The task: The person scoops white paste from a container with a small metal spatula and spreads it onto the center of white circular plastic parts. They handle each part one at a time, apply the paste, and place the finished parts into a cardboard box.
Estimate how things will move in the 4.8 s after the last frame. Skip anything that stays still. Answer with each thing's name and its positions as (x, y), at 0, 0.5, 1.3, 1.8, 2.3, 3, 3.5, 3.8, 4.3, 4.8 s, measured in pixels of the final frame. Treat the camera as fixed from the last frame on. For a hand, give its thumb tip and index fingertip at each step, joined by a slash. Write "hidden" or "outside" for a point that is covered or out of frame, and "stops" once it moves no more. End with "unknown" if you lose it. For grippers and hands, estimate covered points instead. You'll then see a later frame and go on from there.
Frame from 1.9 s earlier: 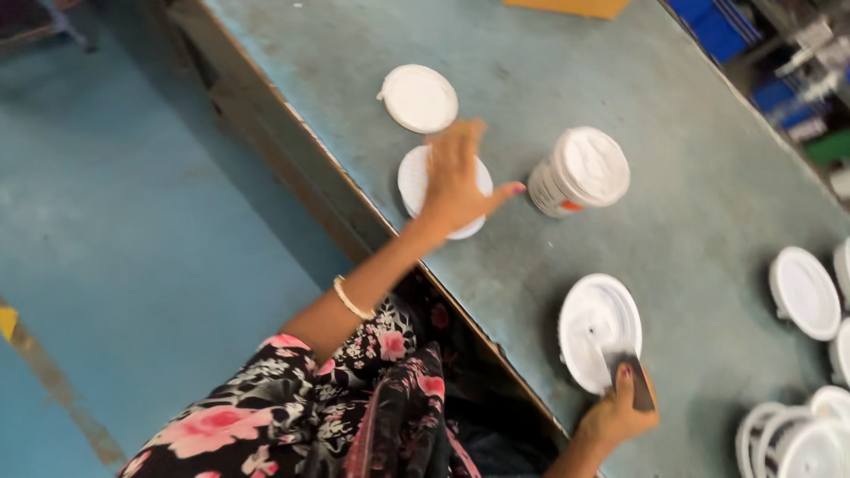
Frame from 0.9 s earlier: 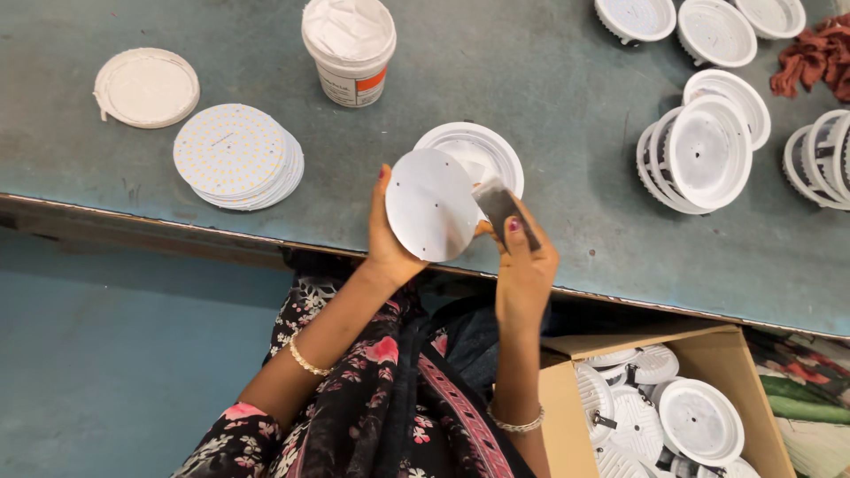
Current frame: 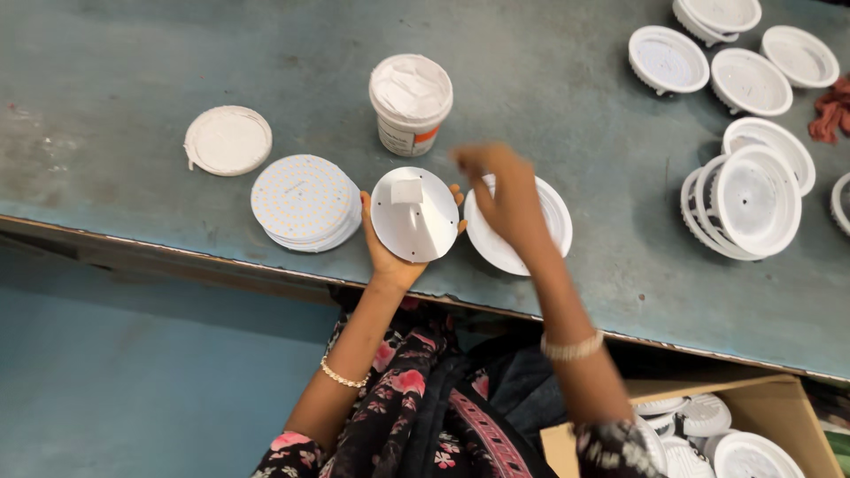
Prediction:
small metal spatula: (443, 152) (409, 82) (433, 58) (452, 73) (414, 194) (450, 204) (441, 259) (460, 253) (448, 267) (478, 236)
round LED board with metal back: (414, 214) (402, 207) (398, 209) (398, 205) (405, 209) (431, 225) (431, 228) (434, 229) (434, 235) (440, 237)
left hand: (361, 196)/(426, 177) (344, 192)/(408, 168) (342, 192)/(408, 170) (343, 189)/(404, 169) (355, 190)/(409, 172) (395, 202)/(436, 194) (392, 198)/(443, 195) (396, 196)/(439, 195) (397, 197)/(445, 203) (397, 194)/(451, 199)
right hand: (468, 175)/(461, 157) (420, 82)/(415, 77) (444, 52)/(434, 42) (459, 69)/(447, 59) (431, 205)/(415, 179) (453, 212)/(441, 193) (445, 265)/(428, 242) (462, 257)/(441, 235) (455, 269)/(434, 252) (483, 242)/(463, 222)

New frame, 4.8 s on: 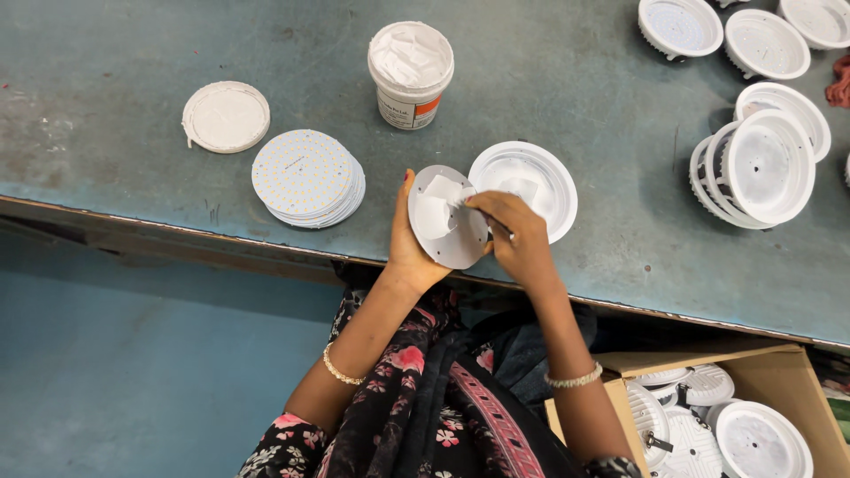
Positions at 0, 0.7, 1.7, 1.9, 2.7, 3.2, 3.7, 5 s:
small metal spatula: (486, 215) (478, 217) (475, 229) (488, 204) (493, 213) (636, 204) (659, 224) (651, 231)
round LED board with metal back: (448, 216) (449, 196) (446, 188) (447, 188) (455, 205) (467, 178) (520, 194) (671, 28)
white round plastic housing: (523, 194) (523, 194) (523, 194) (523, 194) (523, 194) (523, 194) (523, 194) (674, 28)
left hand: (402, 173)/(458, 177) (426, 194)/(440, 151) (405, 177)/(450, 148) (408, 177)/(459, 152) (405, 176)/(468, 164) (423, 151)/(485, 144) (547, 213)/(535, 145) (656, 35)/(637, 25)
right hand: (492, 221)/(471, 201) (478, 222)/(474, 201) (471, 227)/(464, 210) (477, 211)/(468, 193) (503, 222)/(484, 199) (633, 209)/(638, 191) (658, 228)/(662, 214) (652, 233)/(651, 221)

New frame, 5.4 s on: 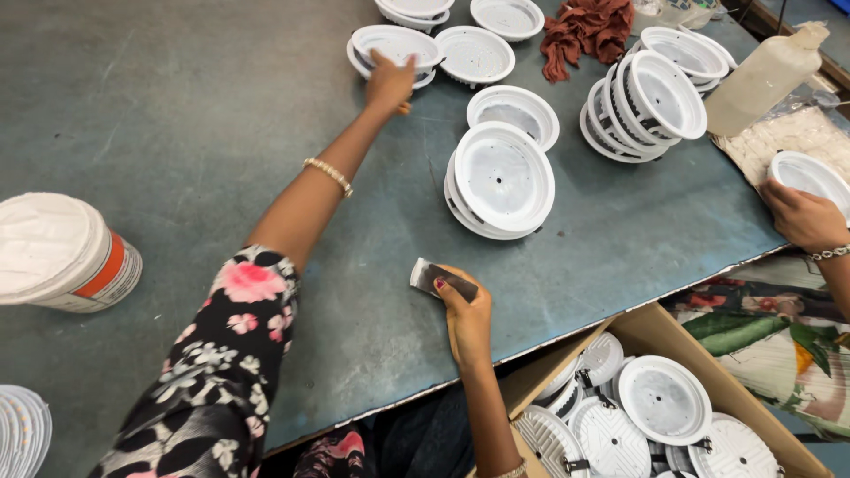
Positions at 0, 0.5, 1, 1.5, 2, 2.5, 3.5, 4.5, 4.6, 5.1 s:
small metal spatula: (441, 280) (432, 277) (419, 273) (406, 282) (425, 272) (388, 284) (406, 293) (408, 296) (404, 294) (396, 291)
round LED board with metal back: (396, 50) (378, 58) hidden hidden hidden hidden hidden hidden hidden hidden
white round plastic housing: (396, 49) (378, 58) hidden hidden hidden hidden hidden hidden hidden hidden
white round plastic housing: (503, 177) (480, 175) (203, 371) (174, 390) stops
left hand: (415, 57)/(385, 65) (441, 160)/(445, 135) (164, 373)/(160, 331) outside unknown
right hand: (440, 283)/(436, 269) (430, 281)/(429, 266) (415, 278)/(417, 260) (404, 284)/(405, 268) (421, 276)/(422, 259) (385, 290)/(386, 271) (405, 297)/(404, 279) (405, 299)/(405, 282) (401, 297)/(401, 280) (393, 294)/(393, 279)

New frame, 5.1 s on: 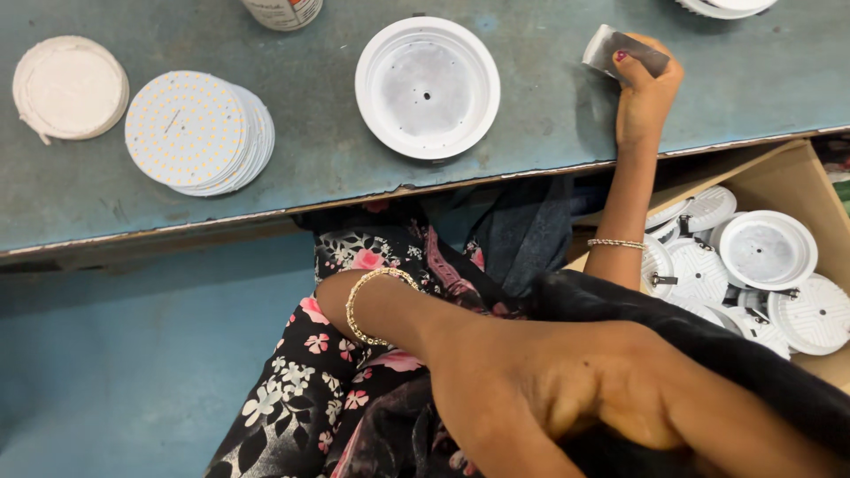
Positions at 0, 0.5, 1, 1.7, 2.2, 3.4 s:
small metal spatula: (624, 54) (622, 55) (626, 55) (635, 60) (623, 67) (626, 75)
left hand: outside (550, 406)/(580, 428) outside outside (614, 423)/(704, 387) unknown
right hand: (621, 58)/(625, 41) (618, 59)/(621, 42) (626, 56)/(634, 41) (629, 47)/(644, 42) (623, 62)/(630, 58) (622, 79)/(631, 61)

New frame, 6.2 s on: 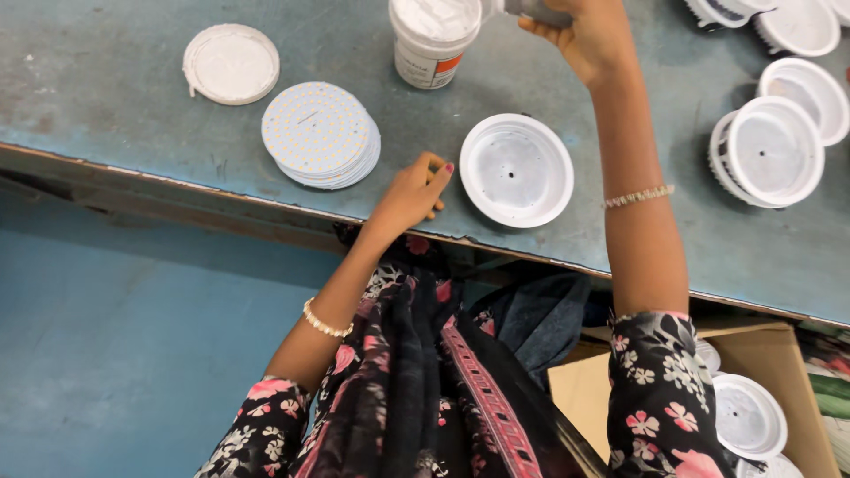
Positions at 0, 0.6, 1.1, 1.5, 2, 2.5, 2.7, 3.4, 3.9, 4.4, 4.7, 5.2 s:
small metal spatula: hidden (536, 146) (533, 177) (572, 159) (572, 143) (540, 199) (537, 206) (553, 210) (577, 165) (571, 189) (568, 158) (568, 165)
white round plastic housing: (515, 170) (521, 165) (521, 162) (533, 163) (548, 167) (550, 168) (548, 166) (546, 169) (543, 175) stops
left hand: (452, 170)/(446, 171) (488, 124)/(475, 145) (487, 121)/(475, 142) (514, 124)/(498, 145) (546, 130)/(528, 145) (547, 125)/(528, 141) (543, 119)/(523, 138) (542, 130)/(524, 149) (534, 147)/(518, 164) (530, 150)/(513, 168) (531, 153)/(514, 168) (525, 148)/(506, 166)

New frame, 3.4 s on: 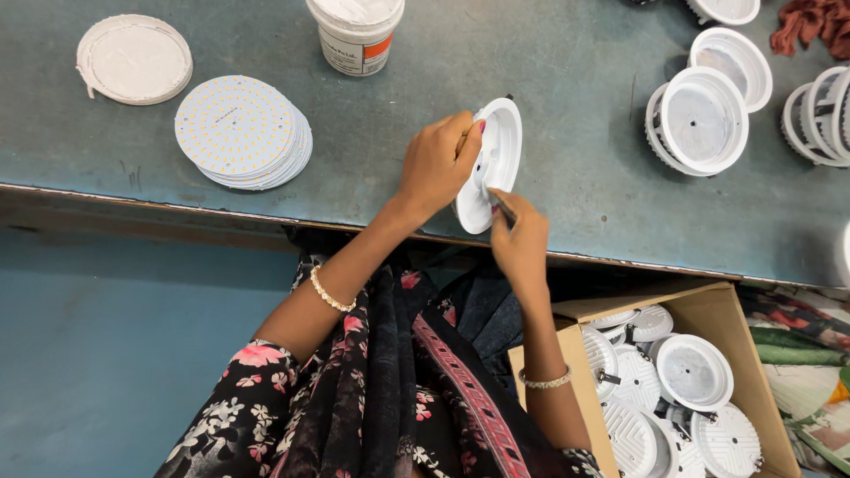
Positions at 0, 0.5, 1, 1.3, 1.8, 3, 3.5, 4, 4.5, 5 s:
small metal spatula: (501, 204) (522, 158) (518, 182) (513, 150) (510, 160) (502, 208) (490, 157) (495, 205) (593, 184) (584, 182)
white round plastic housing: (487, 165) (483, 173) (486, 174) (484, 179) (486, 176) (488, 171) (491, 170) (475, 163) (510, 170) (510, 170)
left hand: (481, 124)/(464, 144) (472, 142)/(459, 160) (469, 146)/(454, 165) (471, 149)/(455, 164) (465, 144)/(447, 162) (463, 143)/(447, 165) (460, 139)/(441, 162) (438, 116)/(425, 137) (677, 341)/(703, 321) (725, 433)/(730, 428)
right hand: (499, 208)/(493, 187) (515, 160)/(514, 144) (508, 182)/(511, 177) (500, 150)/(506, 160) (507, 164)/(505, 144) (500, 207)/(498, 190) (491, 168)/(489, 142) (514, 218)/(494, 197) (601, 188)/(600, 169) (592, 186)/(591, 167)

